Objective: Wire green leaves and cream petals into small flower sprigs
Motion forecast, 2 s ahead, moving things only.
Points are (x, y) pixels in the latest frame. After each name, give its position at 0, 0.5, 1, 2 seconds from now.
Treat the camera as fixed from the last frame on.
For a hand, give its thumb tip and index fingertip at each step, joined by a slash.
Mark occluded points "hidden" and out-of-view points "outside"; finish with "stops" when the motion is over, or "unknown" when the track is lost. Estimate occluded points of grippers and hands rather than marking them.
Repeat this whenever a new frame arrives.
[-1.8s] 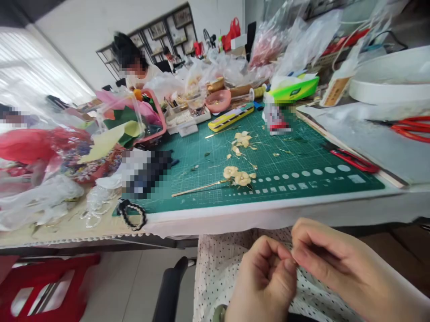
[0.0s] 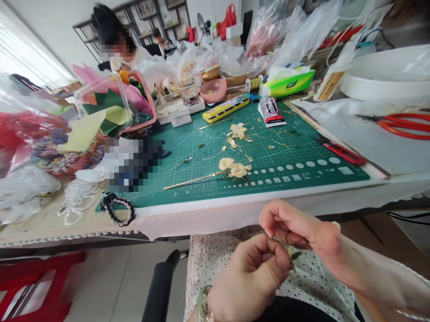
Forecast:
green leaf sprig on wire stem: (295, 256) (290, 253) (279, 240) (284, 248)
left hand: (300, 253)/(284, 266) (296, 256)/(278, 264) (283, 242)/(268, 253) (301, 250)/(274, 258)

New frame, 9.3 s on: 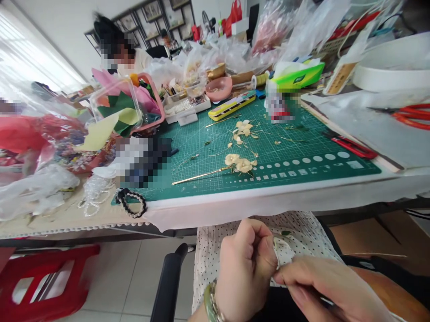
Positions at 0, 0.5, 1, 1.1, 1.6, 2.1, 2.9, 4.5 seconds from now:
green leaf sprig on wire stem: (284, 234) (291, 241) (274, 226) (270, 224) (244, 213) (240, 206) (248, 224) (253, 225)
small green wired leaf: (208, 143) (208, 143) (208, 143) (208, 143) (208, 143) (209, 148) (248, 215) (251, 216)
left hand: (266, 238)/(270, 250) (269, 243)/(274, 253) (254, 238)/(267, 242) (262, 240)/(272, 247) (234, 215)/(240, 227) (228, 204)/(237, 220) (246, 212)/(257, 228) (256, 215)/(260, 228)
right hand: (286, 279)/(279, 293) (262, 238)/(265, 250) (296, 238)/(279, 233) (289, 229)/(277, 227) (216, 147)/(218, 150) (203, 147)/(203, 143) (237, 214)/(245, 220) (240, 216)/(248, 224)

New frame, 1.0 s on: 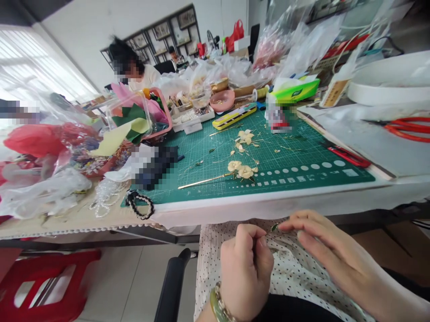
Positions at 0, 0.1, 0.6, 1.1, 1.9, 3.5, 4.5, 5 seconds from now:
green leaf sprig on wire stem: (273, 228) (269, 226) (245, 214) (242, 209) (249, 224) (254, 226) (237, 212) (298, 252)
small green wired leaf: (212, 151) (212, 151) (212, 151) (213, 155) (249, 217) (251, 218) (246, 209) (304, 251)
left hand: (255, 240)/(267, 243) (262, 242)/(271, 248) (236, 215)/(241, 228) (230, 206)/(239, 222) (247, 213)/(257, 230) (256, 216)/(260, 230) (241, 210)/(239, 224) (284, 263)/(278, 263)
right hand: (294, 239)/(279, 235) (286, 230)/(277, 229) (220, 155)/(221, 157) (207, 154)/(207, 151) (238, 215)/(246, 221) (242, 218)/(249, 226) unknown

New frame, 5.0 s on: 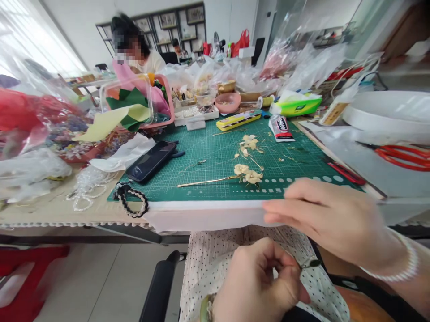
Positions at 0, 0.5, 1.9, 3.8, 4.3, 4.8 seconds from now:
green leaf sprig on wire stem: (311, 264) (251, 218) (271, 232) (230, 214) hidden hidden
small green wired leaf: (315, 263) (258, 216) (273, 233) (237, 209) hidden hidden
left hand: (295, 274)/(290, 275) (256, 221)/(251, 236) (291, 244)/(276, 256) (225, 216)/(228, 230) unknown
right hand: (267, 214)/(269, 219) (298, 266)/(284, 264) (269, 221)/(281, 249) (250, 126)/(253, 127) (234, 129)/(234, 125) (272, 160)/(265, 162)

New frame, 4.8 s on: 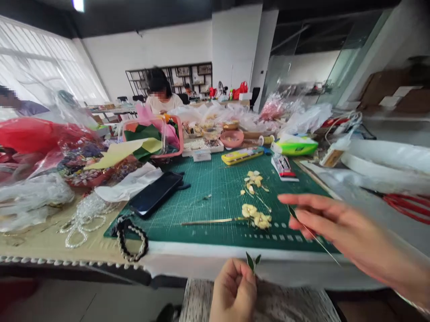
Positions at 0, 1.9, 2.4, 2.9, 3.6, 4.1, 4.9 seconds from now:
green leaf sprig on wire stem: hidden (289, 300) outside outside (306, 312) (310, 314) (348, 301)
small green wired leaf: hidden (293, 292) outside hidden hidden hidden hidden
green leaf on long wire: (293, 214) (300, 308) outside outside hidden hidden hidden

